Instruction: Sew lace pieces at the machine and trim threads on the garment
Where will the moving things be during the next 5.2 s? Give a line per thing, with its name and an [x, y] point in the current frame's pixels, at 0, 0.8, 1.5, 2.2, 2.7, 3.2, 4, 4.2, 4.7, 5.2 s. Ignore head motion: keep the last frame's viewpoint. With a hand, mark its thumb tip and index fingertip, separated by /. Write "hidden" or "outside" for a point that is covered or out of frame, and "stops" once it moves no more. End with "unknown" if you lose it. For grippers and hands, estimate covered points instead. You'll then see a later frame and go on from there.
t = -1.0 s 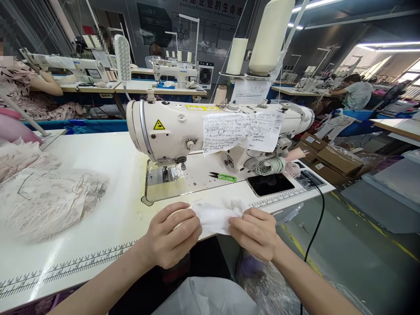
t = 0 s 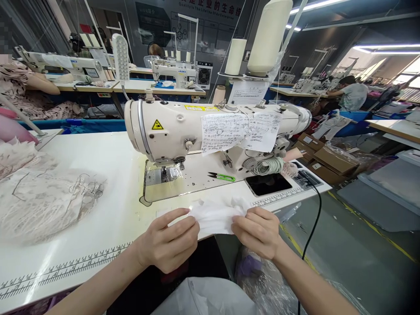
white fabric piece: [216, 216] [220, 214] [228, 215] [256, 214] [265, 182] [235, 178] stops
single cream lace piece: hidden hidden hidden hidden hidden hidden [58, 194] [53, 196] outside outside
left hand: [196, 230]/[196, 239] [197, 215]/[196, 229] [200, 206]/[205, 213] [216, 190]/[217, 199] [244, 199]/[249, 201] [158, 243]/[164, 226] [55, 202]/[65, 206] [50, 200]/[53, 204] outside outside
right hand: [235, 219]/[240, 237] [245, 211]/[236, 224] [229, 205]/[228, 203] [276, 197]/[270, 189] [288, 189]/[277, 185] [222, 214]/[216, 205] [166, 201]/[165, 203] [171, 201]/[169, 203] [182, 203]/[180, 204] [181, 197]/[175, 195]

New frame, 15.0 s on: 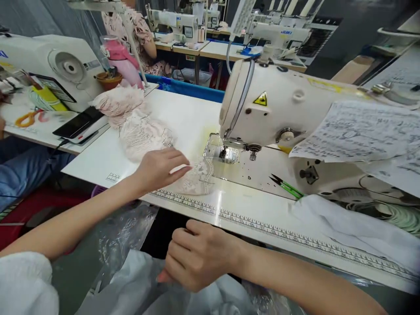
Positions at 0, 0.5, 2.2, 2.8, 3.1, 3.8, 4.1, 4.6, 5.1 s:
stack of cream lace pieces: [144, 137] [144, 137] [144, 137] [178, 131] [187, 138] stops
stack of pale pink lace pieces: [120, 103] [120, 103] [134, 110] [149, 121] [159, 128] [121, 175] [128, 183] [123, 179] [118, 177]
left hand: [188, 172]/[186, 169] [211, 162]/[209, 162] [116, 87]/[123, 84] [131, 119]/[139, 113] [154, 147]/[149, 123] [115, 193]/[114, 173] [104, 195]/[108, 191] [92, 193]/[91, 177] [91, 195]/[104, 172]
right hand: [162, 266]/[186, 255] [237, 170]/[233, 168] [181, 171]/[173, 160] [161, 140]/[158, 137] [129, 113]/[123, 114] [101, 156]/[100, 146] [110, 195]/[105, 157] [130, 183]/[114, 162] [124, 171]/[113, 166]

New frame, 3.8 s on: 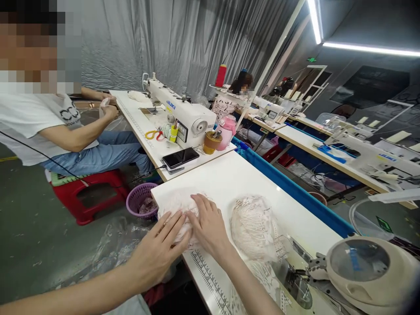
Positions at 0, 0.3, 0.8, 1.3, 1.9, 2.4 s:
stack of pale pink lace pieces: [178, 214] [180, 230] [178, 222] [178, 219] [182, 211] [193, 209]
left hand: [178, 250]/[191, 232] [174, 249]/[179, 249] [168, 243]/[179, 230] [166, 241]/[189, 232] [182, 205]/[188, 202] [190, 205]/[194, 196]
right hand: [191, 210]/[191, 195] [181, 258]/[194, 215] [193, 246]/[194, 217] [200, 238]/[192, 223] [206, 216]/[199, 210] [211, 223]/[216, 195]

